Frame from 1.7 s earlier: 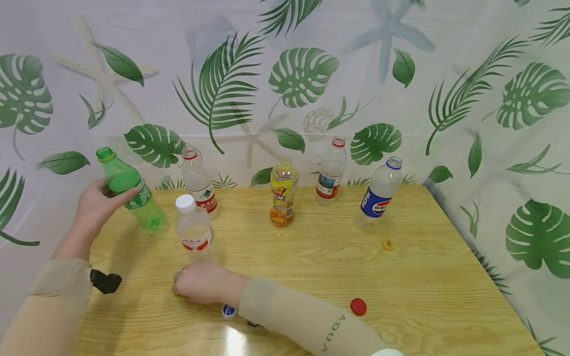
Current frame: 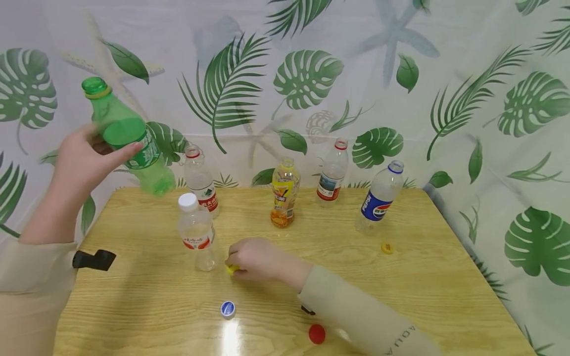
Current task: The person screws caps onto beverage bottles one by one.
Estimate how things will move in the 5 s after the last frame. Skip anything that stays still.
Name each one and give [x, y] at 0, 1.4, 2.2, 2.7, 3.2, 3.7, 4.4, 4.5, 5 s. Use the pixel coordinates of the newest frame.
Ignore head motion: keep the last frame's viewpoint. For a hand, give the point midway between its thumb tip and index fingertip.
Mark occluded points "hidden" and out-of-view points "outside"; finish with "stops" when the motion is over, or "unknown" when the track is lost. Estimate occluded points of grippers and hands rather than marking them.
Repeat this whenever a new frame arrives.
green Sprite bottle: [134, 141] [241, 174] [275, 231] [281, 246] [282, 249] [278, 249] stops
yellow Sprite bottle cap: [232, 268] [307, 213] [317, 190] [315, 186] [309, 189] [295, 199] [281, 213] stops
left hand: [156, 142] [257, 174] [290, 227] [296, 239] [295, 242] [290, 244] stops
right hand: [245, 263] [312, 212] [322, 190] [320, 188] [314, 192] [302, 200] [289, 212] [289, 214] [289, 218]

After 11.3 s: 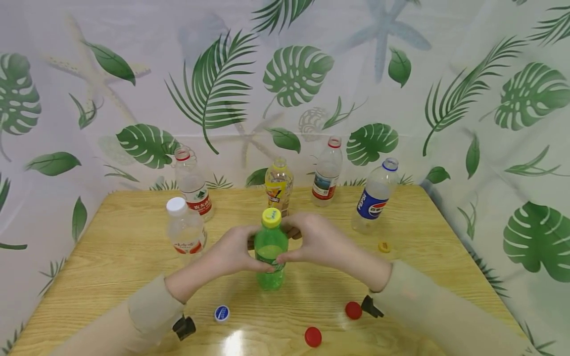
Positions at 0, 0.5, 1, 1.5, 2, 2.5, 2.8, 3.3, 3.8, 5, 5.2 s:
green Sprite bottle: [271, 251] [271, 251] [270, 249] [259, 239] [242, 233] [236, 234] [236, 233] [232, 233] stops
yellow Sprite bottle cap: [272, 217] [272, 216] [270, 215] [258, 205] [240, 199] [234, 201] [235, 201] [227, 199] stops
left hand: [285, 249] [284, 243] [280, 238] [267, 228] [253, 225] [248, 222] [248, 221] [244, 214] stops
right hand: [285, 239] [286, 240] [286, 240] [274, 231] [259, 226] [252, 227] [253, 227] [249, 226] [246, 224] [242, 228] [242, 228]

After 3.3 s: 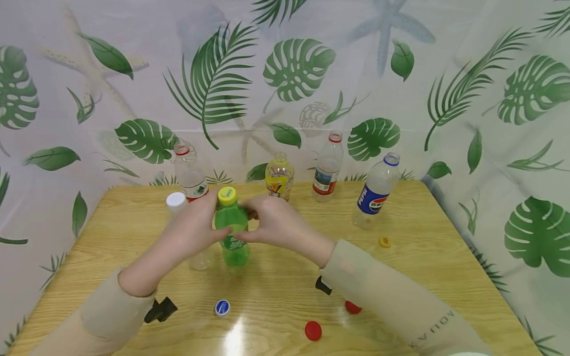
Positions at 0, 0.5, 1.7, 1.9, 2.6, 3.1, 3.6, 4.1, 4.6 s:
left hand: [244, 210] [240, 210] [242, 211] [242, 210] [242, 201] [243, 201] [244, 202] [245, 202] [230, 164]

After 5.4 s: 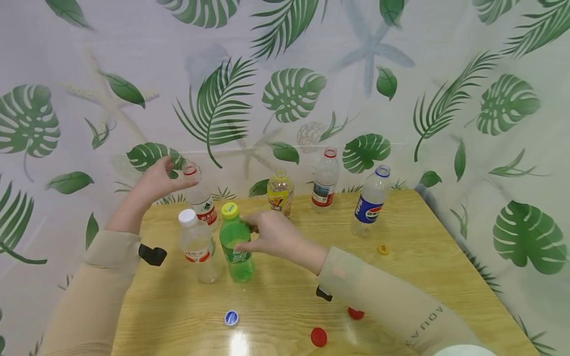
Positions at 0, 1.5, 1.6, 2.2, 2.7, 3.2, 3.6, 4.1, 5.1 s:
clear water bottle with red and white label: [199, 198] [203, 197] [203, 196] [202, 195] [204, 197] [191, 187] [179, 170] [189, 136] [266, 167]
left hand: [201, 168] [217, 191] [217, 191] [217, 192] [217, 192] [206, 183] [199, 164] [211, 143] [281, 173]
right hand: [249, 235] [250, 233] [250, 233] [255, 227] [270, 221] [292, 224] [306, 227] [319, 244] [326, 284]

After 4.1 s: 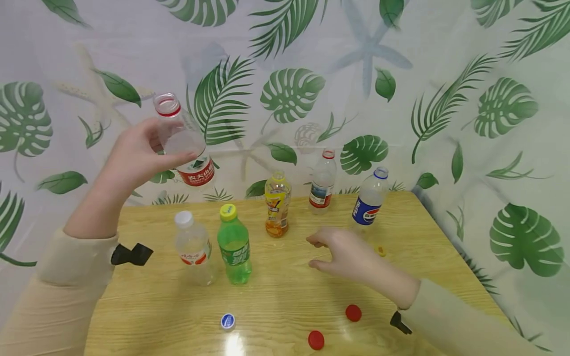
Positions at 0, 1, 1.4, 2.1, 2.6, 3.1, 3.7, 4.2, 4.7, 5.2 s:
clear water bottle with red and white label: [186, 146] [265, 172] [278, 197] [285, 236] [283, 253] [283, 252] [282, 253] [282, 253] [286, 261] [286, 276]
red bottle cap: [316, 340] [316, 340] [316, 340] [316, 340] [316, 340] [316, 340] [316, 340] [315, 338] [315, 338] [313, 315]
left hand: [208, 143] [279, 175] [295, 197] [300, 230] [299, 243] [296, 240] [295, 238] [294, 241] [297, 251] [298, 265]
right hand: [316, 246] [323, 285] [324, 300] [322, 314] [327, 322] [325, 327] [326, 327] [322, 329] [322, 329] [318, 307]

